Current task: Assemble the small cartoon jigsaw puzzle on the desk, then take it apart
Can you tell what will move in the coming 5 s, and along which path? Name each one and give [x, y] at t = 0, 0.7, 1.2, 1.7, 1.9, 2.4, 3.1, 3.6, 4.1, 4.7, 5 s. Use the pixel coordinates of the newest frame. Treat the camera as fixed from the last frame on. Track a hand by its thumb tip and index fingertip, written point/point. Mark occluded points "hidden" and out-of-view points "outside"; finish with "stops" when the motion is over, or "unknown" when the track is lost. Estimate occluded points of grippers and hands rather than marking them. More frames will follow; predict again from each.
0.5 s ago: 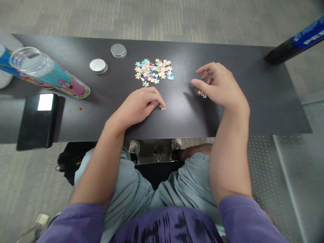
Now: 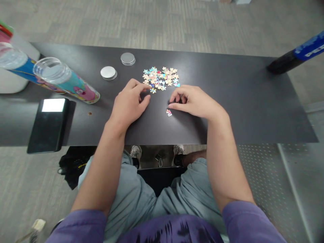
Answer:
yellow-green puzzle piece: [153, 90] [160, 100] [199, 97] hidden hidden hidden hidden hidden hidden hidden hidden
blue and pink puzzle piece: [177, 84] [177, 84] [177, 84] [174, 95] [170, 105] [169, 110] [169, 110] [168, 111] [167, 112] [163, 116] [163, 116]
white and green puzzle piece: hidden hidden [162, 88] [162, 88] [162, 88] [161, 88] [162, 107] [160, 111] [157, 115] stops
orange multicolored puzzle piece: hidden hidden hidden [154, 95] [153, 95] [151, 95] [151, 98] [152, 96] [153, 97] [180, 98] [197, 94]
dark blue and white puzzle piece: hidden hidden hidden hidden hidden hidden hidden hidden [151, 87] [152, 88] [158, 96]
left hand: [146, 96]/[151, 90] [146, 96]/[152, 92] [160, 102]/[160, 88] [153, 99]/[155, 96] [151, 98]/[153, 95] [150, 99]/[152, 95] [149, 102]/[150, 95] [150, 102]/[154, 93] [145, 97]/[148, 92] [146, 96]/[152, 87] [152, 102]/[159, 96]
right hand: [168, 107]/[172, 105] [163, 103]/[158, 103] [200, 95]/[195, 92] [178, 98]/[174, 95] [174, 105]/[170, 105] [166, 95]/[159, 91] [169, 100]/[163, 98] [160, 109]/[161, 110] [163, 112]/[170, 105] [183, 103]/[178, 100] [194, 100]/[188, 93]

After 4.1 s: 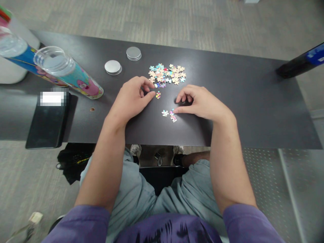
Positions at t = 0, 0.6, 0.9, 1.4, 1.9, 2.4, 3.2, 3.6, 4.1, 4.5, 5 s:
orange multicolored puzzle piece: [158, 95] [185, 98] [204, 95] hidden hidden hidden [203, 96] [203, 96] hidden hidden hidden
dark blue and white puzzle piece: [157, 85] [158, 86] [164, 94] [164, 96] [165, 106] [165, 112] stops
lavender puzzle piece: [163, 85] [163, 85] [163, 85] [163, 85] [163, 85] [167, 88] [197, 99] [197, 99] [196, 99] hidden hidden
left hand: [150, 95]/[153, 90] [151, 94]/[157, 85] [156, 100]/[164, 95] [155, 97]/[160, 93] [154, 96]/[160, 92] [154, 96]/[159, 91] [155, 97]/[159, 92] stops
right hand: [168, 111]/[176, 105] [189, 103]/[183, 100] [200, 100]/[194, 93] [168, 101]/[163, 98] [168, 108]/[165, 108] [168, 99]/[164, 92] [212, 92]/[207, 85] [213, 97]/[215, 93] [196, 99]/[204, 98] [190, 92]/[186, 86] [178, 85]/[175, 85]

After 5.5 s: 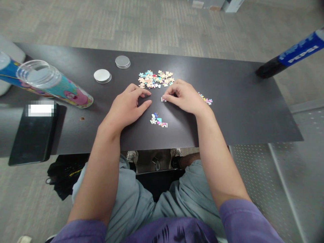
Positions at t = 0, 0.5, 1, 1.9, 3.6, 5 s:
tan patterned edge puzzle piece: [163, 99] [157, 116] stops
pink puzzle piece: hidden [170, 91] [170, 94] [194, 96] [195, 96] hidden
left hand: [148, 103]/[150, 96] [148, 103]/[150, 97] [163, 130]/[158, 113] [162, 103]/[157, 88] [159, 106]/[160, 93] [150, 99]/[153, 92]
right hand: [163, 96]/[164, 98] [172, 92]/[173, 93] [170, 96]/[169, 93] [192, 102]/[189, 100] [185, 114]/[176, 113] [176, 109]/[168, 104]

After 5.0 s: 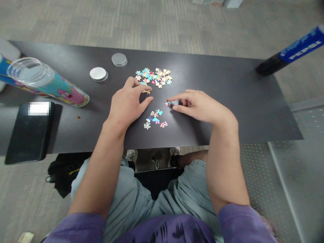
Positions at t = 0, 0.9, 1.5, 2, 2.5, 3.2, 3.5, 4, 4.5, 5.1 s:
turquoise and pink puzzle piece: [168, 103] [195, 92] hidden hidden hidden hidden hidden hidden hidden hidden
yellow edge puzzle piece: [148, 92] [154, 96] [159, 103] [162, 114] stops
pale multicolored puzzle piece: hidden hidden hidden hidden [150, 105] [149, 107] [180, 96] hidden hidden hidden
turquoise edge puzzle piece: hidden hidden hidden hidden [152, 98] [154, 90] [154, 90] [150, 92] [146, 94] [145, 97]
left hand: [148, 98]/[151, 90] [150, 100]/[154, 97] [147, 97]/[150, 94] [144, 93]/[147, 93] [145, 104]/[145, 94] [143, 98]/[153, 93] [146, 102]/[153, 94] [150, 102]/[156, 95] [144, 97]/[147, 94] [150, 101]/[153, 98]
right hand: [174, 107]/[165, 102] [169, 111]/[163, 96] [166, 110]/[158, 107] [164, 109]/[160, 103] [162, 111]/[154, 105] [160, 111]/[150, 110] [184, 106]/[177, 100] [167, 108]/[157, 98] [167, 107]/[160, 107] [160, 101]/[158, 102]

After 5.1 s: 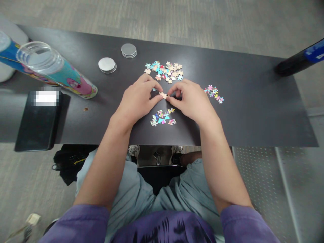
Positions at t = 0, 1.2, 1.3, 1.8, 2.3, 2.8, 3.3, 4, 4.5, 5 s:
red and blue puzzle piece: [165, 97] [166, 102] [164, 109] [164, 111] [164, 111] [164, 111] hidden hidden hidden hidden
dark pink puzzle piece: [161, 95] [159, 91] [160, 92] [167, 94] [170, 97] [170, 97] hidden hidden hidden hidden
lilac puzzle piece with tan back: hidden hidden hidden hidden hidden hidden [170, 81] [169, 95] [170, 96] [171, 93]
teal puzzle piece: hidden hidden hidden hidden hidden hidden hidden [152, 83] [155, 89] [155, 92]
left hand: [159, 96]/[161, 94] [157, 93]/[158, 93] [156, 94]/[157, 94] [165, 99]/[165, 92] [154, 95]/[156, 90] [151, 96]/[156, 90] [160, 108]/[161, 104] [150, 93]/[153, 86] [150, 93]/[152, 90] [149, 96]/[154, 92]
right hand: [169, 98]/[167, 99] [170, 111]/[165, 108] [172, 114]/[164, 115] [170, 95]/[168, 98] [174, 97]/[170, 100] [174, 104]/[167, 101] [171, 100]/[167, 88] [168, 97]/[170, 99] [169, 97]/[172, 99] [176, 96]/[169, 94]

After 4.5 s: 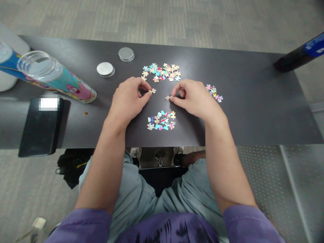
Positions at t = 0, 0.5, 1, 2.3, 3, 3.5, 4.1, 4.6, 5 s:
lilac puzzle piece with tan back: [168, 98] [168, 95] [202, 90] [202, 90] hidden hidden hidden hidden hidden
pale yellow puzzle piece: hidden hidden hidden [163, 91] [166, 104] [165, 106] [163, 108] stops
light blue puzzle piece: hidden hidden hidden [168, 81] [168, 81] [170, 90] [171, 99] [169, 108] [169, 108]
turquoise patterned puzzle piece: hidden hidden hidden [178, 78] [178, 78] [178, 78] [178, 78] [177, 78] [170, 88]
left hand: [148, 95]/[150, 92] [147, 98]/[152, 94] [144, 91]/[150, 86] [149, 92]/[151, 92] [161, 105]/[166, 103] [158, 101]/[163, 100] [159, 106]/[163, 100] [160, 105]/[165, 98] [158, 102]/[163, 96]
right hand: [168, 98]/[170, 100] [175, 97]/[167, 96] [134, 119]/[146, 94] [172, 101]/[161, 101] [169, 95]/[166, 84] [170, 92]/[167, 90] [169, 105]/[167, 105] [176, 92]/[176, 78] [170, 94]/[169, 92]

